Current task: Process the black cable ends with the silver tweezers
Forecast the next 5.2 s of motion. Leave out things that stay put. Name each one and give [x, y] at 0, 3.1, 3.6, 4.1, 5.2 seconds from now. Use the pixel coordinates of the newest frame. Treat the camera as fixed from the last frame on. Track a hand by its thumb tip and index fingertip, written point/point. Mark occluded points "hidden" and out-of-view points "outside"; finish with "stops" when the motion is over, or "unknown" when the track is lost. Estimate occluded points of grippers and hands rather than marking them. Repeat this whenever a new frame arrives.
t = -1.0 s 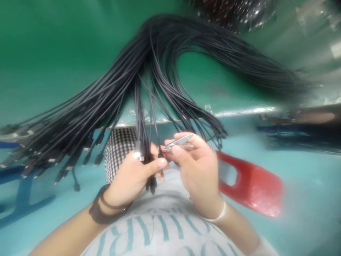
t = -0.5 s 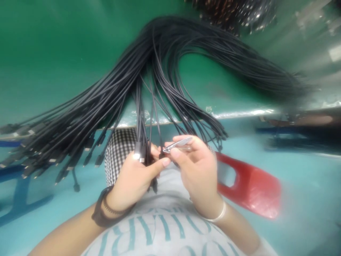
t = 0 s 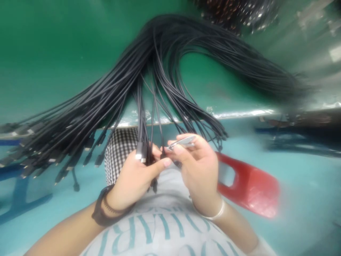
silver nail clipper tool: [181, 143] [168, 95] [179, 118] [191, 143] [182, 146]
small bunch of black cables: [146, 144] hidden hidden [140, 137] [144, 142]
right hand: [173, 145]/[180, 139] [149, 86]/[161, 87] unknown

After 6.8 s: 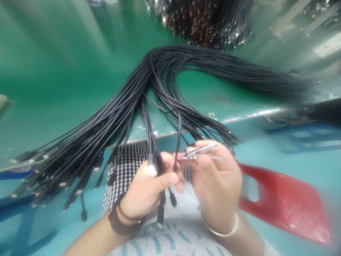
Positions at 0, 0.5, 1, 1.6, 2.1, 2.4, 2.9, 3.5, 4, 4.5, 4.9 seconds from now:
silver nail clipper tool: [200, 151] [201, 159] [200, 158] [198, 163] [196, 169] [197, 169] [194, 161] [159, 154] [158, 150] [163, 145] [185, 168]
small bunch of black cables: [155, 153] [152, 152] [153, 152] [154, 151] [154, 150] [154, 150] [155, 152] [147, 143] [145, 143] [151, 156] [148, 165]
left hand: [183, 171]/[176, 168] [186, 164]/[172, 167] [186, 164]/[174, 166] [183, 164]/[175, 169] [179, 166]/[175, 181] [179, 166]/[174, 177] [180, 167]/[177, 171] [156, 150]/[159, 152] [155, 155]/[155, 163] [166, 194]/[168, 194] [167, 197]/[169, 195]
right hand: [197, 153]/[199, 147] [190, 164]/[199, 155] [190, 161]/[198, 154] unknown

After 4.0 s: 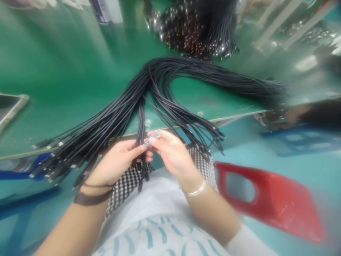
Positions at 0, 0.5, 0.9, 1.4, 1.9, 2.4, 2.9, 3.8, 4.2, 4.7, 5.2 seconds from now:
silver nail clipper tool: [152, 139] [156, 134] [172, 151] [177, 162] [176, 161] [174, 165] [174, 165] [207, 123] [180, 153] [173, 159] [170, 158]
small bunch of black cables: [142, 135] [147, 148] [144, 154] [147, 155] [147, 157] [148, 154] [148, 154] [151, 153] [154, 153] [151, 151] [151, 151]
left hand: [150, 145]/[150, 153] [159, 178]/[161, 181] [159, 179]/[161, 179] [165, 176]/[165, 182] [169, 178]/[164, 182] [174, 177]/[155, 181] [174, 176]/[157, 180] [153, 165]/[174, 161] [162, 174]/[172, 176] [162, 174]/[164, 185] [162, 175]/[164, 184]
right hand: [149, 138]/[150, 135] [150, 135]/[152, 130] [165, 155]/[169, 146] [170, 168]/[175, 159] [170, 164]/[175, 158] [167, 170]/[173, 161] [167, 172]/[172, 164] [202, 128]/[205, 123] [173, 164]/[175, 154] [167, 162]/[172, 156] [165, 162]/[169, 155]

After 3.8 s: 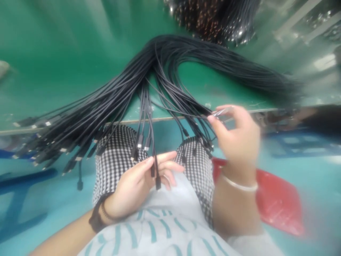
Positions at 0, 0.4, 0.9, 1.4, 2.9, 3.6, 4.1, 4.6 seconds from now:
silver nail clipper tool: [217, 114] [186, 146] [176, 151] [173, 150] [175, 146] [174, 149] [176, 149] [206, 127]
small bunch of black cables: [152, 142] [155, 143] [151, 141] [152, 141] [156, 139] [156, 140] [158, 142] [160, 148]
left hand: [153, 155]/[176, 154] [162, 166]/[172, 169] [162, 166]/[163, 178] [161, 167]/[163, 176] [165, 161]/[164, 170] [164, 162]/[166, 169] [166, 167]/[171, 172] [164, 187]/[175, 184]
right hand: [210, 120]/[214, 114] [176, 156]/[179, 145] [170, 154]/[175, 147] [167, 153]/[172, 147] [171, 146]/[172, 143] [168, 147]/[172, 145] [172, 157]/[174, 146] [198, 131]/[198, 124]

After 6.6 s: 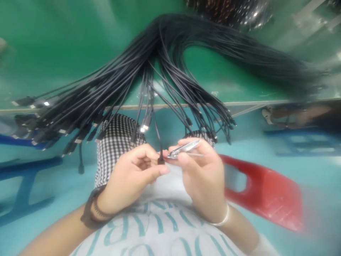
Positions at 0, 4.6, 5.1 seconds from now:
silver nail clipper tool: [183, 149] [186, 92] [180, 97]
small bunch of black cables: [159, 137] [136, 99] [135, 102]
left hand: [169, 167]/[156, 168] [161, 114]/[159, 125] [162, 118]/[160, 123]
right hand: [174, 153]/[182, 144] [184, 94]/[185, 89] [175, 98]/[180, 96]

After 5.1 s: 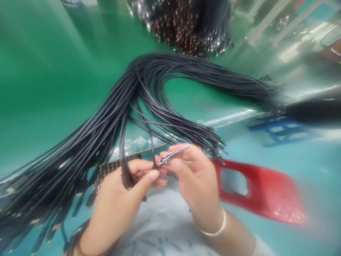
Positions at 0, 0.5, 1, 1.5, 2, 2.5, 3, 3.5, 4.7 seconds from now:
silver nail clipper tool: [173, 154] [174, 155] [177, 153] [176, 156] [174, 156] [175, 156] [168, 163] [191, 163] [165, 157]
small bunch of black cables: [126, 156] [129, 156] [131, 157] [134, 153] [136, 152] [138, 152] [141, 153] [142, 157] [142, 151]
left hand: [157, 170]/[156, 170] [161, 168]/[160, 170] [162, 170]/[161, 172] [163, 168]/[152, 176] [166, 167]/[155, 175] [168, 169]/[157, 176] [170, 173]/[162, 182] [150, 167]/[158, 165] [156, 167]/[150, 174]
right hand: [168, 158]/[172, 151] [167, 159]/[171, 153] [173, 153]/[174, 150] [170, 160]/[175, 151] [166, 163]/[171, 152] [166, 160]/[170, 154] [163, 168]/[166, 158] [177, 166]/[182, 156] [158, 162]/[164, 153]

